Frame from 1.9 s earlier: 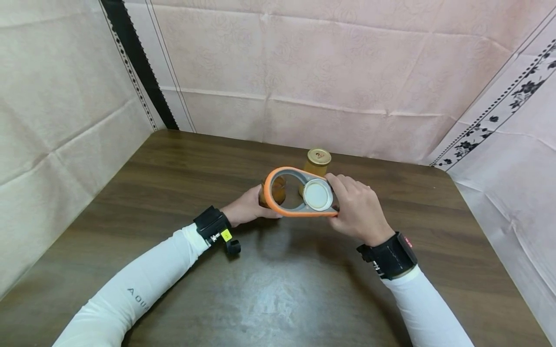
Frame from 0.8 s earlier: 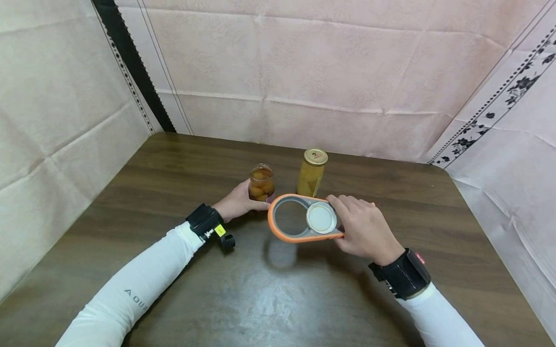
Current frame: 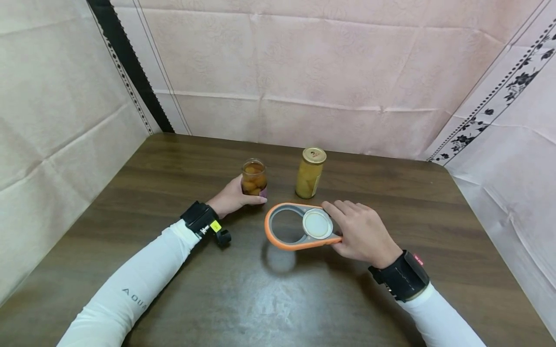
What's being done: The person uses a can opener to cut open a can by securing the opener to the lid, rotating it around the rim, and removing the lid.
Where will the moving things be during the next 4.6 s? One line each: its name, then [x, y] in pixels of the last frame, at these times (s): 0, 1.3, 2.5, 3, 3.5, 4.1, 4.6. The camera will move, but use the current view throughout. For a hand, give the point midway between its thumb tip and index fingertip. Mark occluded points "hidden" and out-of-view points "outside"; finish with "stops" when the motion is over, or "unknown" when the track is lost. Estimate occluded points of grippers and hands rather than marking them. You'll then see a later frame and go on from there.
orange and gray jar opener: [303, 227] [297, 227] [291, 226] [291, 229] [291, 232] stops
white jar lid: [317, 224] [309, 224] [297, 224] [297, 227] stops
left hand: [262, 188] [258, 184] [258, 183] [257, 179] stops
right hand: [325, 221] [324, 240] [313, 246] stops

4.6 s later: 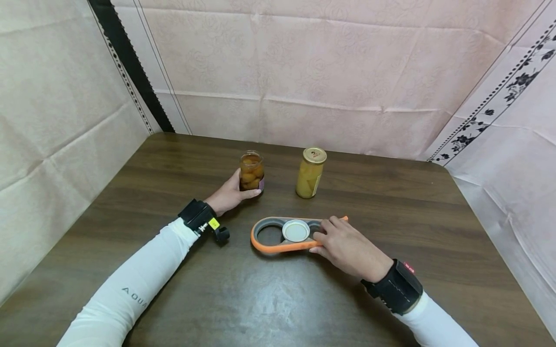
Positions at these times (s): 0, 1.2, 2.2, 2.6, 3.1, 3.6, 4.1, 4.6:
orange and gray jar opener: [292, 234] [293, 233] [292, 234] [293, 232] [295, 229] [296, 221] [297, 211] [292, 214]
left hand: [255, 177] [254, 178] [254, 178] [254, 178] [251, 179] [242, 185] [268, 203] [293, 204]
right hand: [313, 249] [312, 250] [309, 251] [310, 247] [317, 239] [322, 229] [326, 221] [322, 214]

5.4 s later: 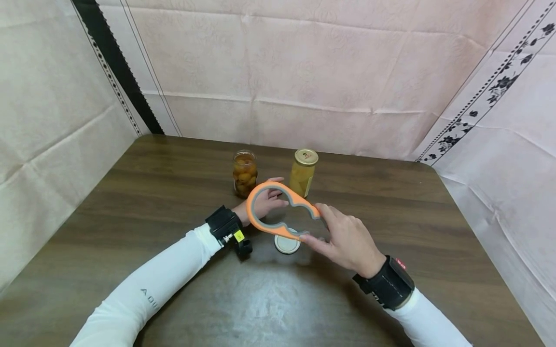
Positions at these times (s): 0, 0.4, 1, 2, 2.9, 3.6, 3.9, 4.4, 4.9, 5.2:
orange and gray jar opener: [284, 211] [285, 213] [284, 216] [282, 218] [282, 221] [284, 227] [285, 230] stops
yellow fruit jar with gold lid: [302, 174] [302, 174] [302, 174] [302, 175] [297, 179] [293, 183] [291, 185] [287, 188] [282, 193] [279, 196]
left hand: [283, 190] [286, 186] [292, 183] [301, 181] [301, 187] [297, 190] [295, 191] [291, 194] [283, 200] [280, 204]

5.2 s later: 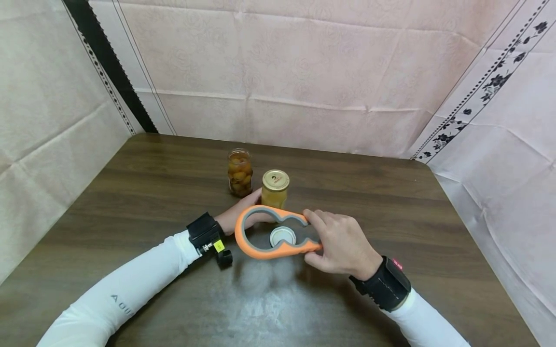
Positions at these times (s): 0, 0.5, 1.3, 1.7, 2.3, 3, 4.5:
orange and gray jar opener: [279, 232] [279, 234] [279, 244] [278, 247] [274, 249] [268, 246] [260, 230]
yellow fruit jar with gold lid: [274, 195] [269, 199] [264, 211] [261, 214] [259, 223] stops
left hand: [276, 203] [271, 207] [269, 220] [266, 225] [266, 236] [267, 238] [278, 233]
right hand: [305, 233] [303, 233] [305, 241] [304, 243] [302, 244] [296, 241] [287, 228]

